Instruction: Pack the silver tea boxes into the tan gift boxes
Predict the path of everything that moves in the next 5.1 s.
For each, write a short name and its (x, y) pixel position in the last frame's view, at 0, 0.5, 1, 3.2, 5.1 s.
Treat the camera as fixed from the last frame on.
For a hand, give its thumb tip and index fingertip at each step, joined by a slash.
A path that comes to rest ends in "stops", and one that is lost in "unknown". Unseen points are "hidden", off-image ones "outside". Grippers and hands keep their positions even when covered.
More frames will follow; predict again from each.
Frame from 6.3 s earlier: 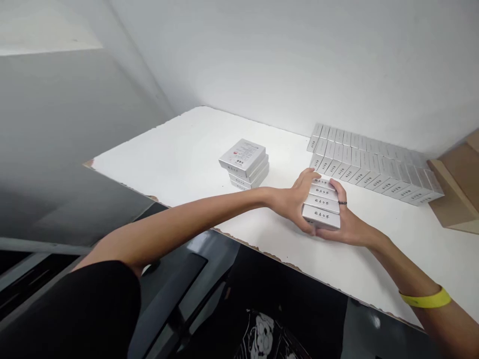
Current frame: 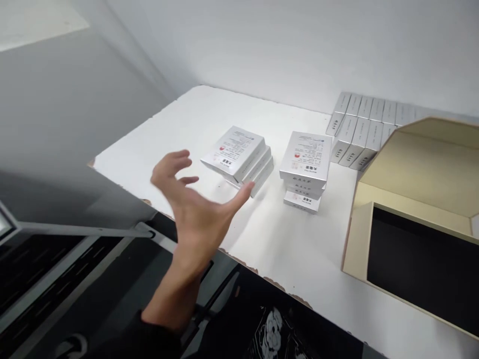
silver tea box: (234, 152) (214, 158) outside hidden hidden
silver tea box: (249, 168) (249, 168) (249, 168) (415, 266) (451, 294)
silver tea box: (256, 173) (256, 173) (256, 173) (256, 173) (396, 225)
tan gift box: (419, 244) (419, 244) (419, 244) hidden (444, 262)
left hand: (248, 185)/(201, 162) (231, 168)/(207, 156) outside/(468, 236) (430, 303)/(427, 264) (472, 307)/(427, 174)

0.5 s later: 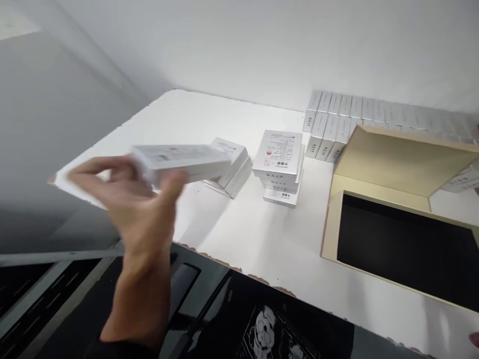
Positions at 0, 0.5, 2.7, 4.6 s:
silver tea box: (181, 163) (420, 237) hidden hidden
silver tea box: (231, 158) (231, 158) (379, 243) (384, 258)
silver tea box: (234, 173) (234, 173) (234, 173) (347, 207)
tan gift box: (404, 229) (404, 229) hidden (410, 237)
left hand: (200, 171)/(174, 161) (426, 285)/(406, 209) (389, 273)/(387, 240) (402, 266)/(362, 158)

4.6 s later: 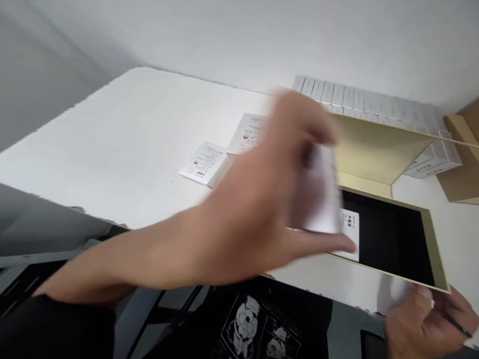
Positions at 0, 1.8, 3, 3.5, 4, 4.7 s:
silver tea box: (344, 233) (344, 233) (334, 224) (338, 235) (325, 235) (339, 239)
silver tea box: (317, 189) (387, 243) hidden hidden hidden hidden
silver tea box: (204, 164) (259, 206) (408, 250) (379, 246) (382, 244) (384, 245)
tan gift box: (382, 221) hidden (359, 212) stops
left hand: (361, 240)/(329, 139) (279, 236)/(253, 178) (369, 283)/(374, 227) (332, 267)/(352, 224) (330, 273)/(355, 229) (332, 267)/(356, 217)

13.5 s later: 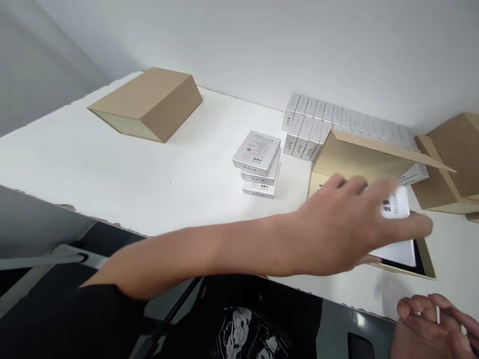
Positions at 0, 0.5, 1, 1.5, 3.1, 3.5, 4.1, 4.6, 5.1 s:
silver tea box: (394, 225) (354, 230) (333, 232) (333, 232) hidden hidden hidden hidden hidden
silver tea box: (257, 153) (257, 153) (258, 148) (369, 211) (342, 236) stops
silver tea box: (259, 177) (259, 177) (259, 177) (259, 177) (264, 159) (350, 159) (390, 255) (381, 243) (381, 243)
silver tea box: (259, 188) (259, 188) (259, 188) (259, 188) (259, 188) (259, 188) (259, 188) (269, 171) (322, 197)
left hand: (371, 255)/(400, 225) (376, 256)/(356, 221) (263, 170)/(236, 141) (377, 234)/(373, 201) (265, 180)/(251, 156) (378, 184)/(348, 124) (403, 237)/(398, 215) (271, 193)/(256, 164) unknown

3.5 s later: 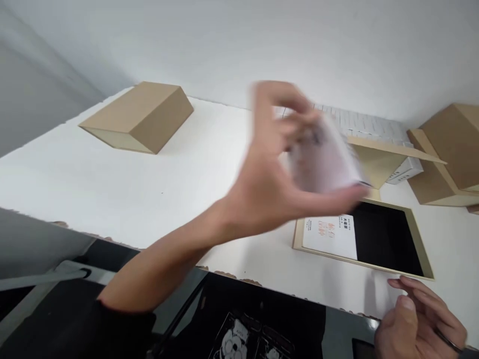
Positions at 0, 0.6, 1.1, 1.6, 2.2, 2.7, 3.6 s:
silver tea box: (329, 235) (329, 235) (329, 235) (329, 235) (329, 235) (340, 240) (359, 236)
silver tea box: (326, 160) (388, 255) (379, 242) (379, 242) hidden hidden hidden
silver tea box: (244, 194) (244, 194) (258, 175) (312, 198) (407, 238) (407, 249) (407, 249)
left hand: (357, 184)/(320, 123) (398, 235)/(392, 212) (263, 198)/(247, 169) unknown
right hand: (394, 288)/(411, 296) (397, 293)/(415, 299) (394, 288)/(409, 297) (389, 293)/(405, 296) (382, 289)/(392, 287) (378, 284)/(384, 282) (379, 283)/(381, 282)

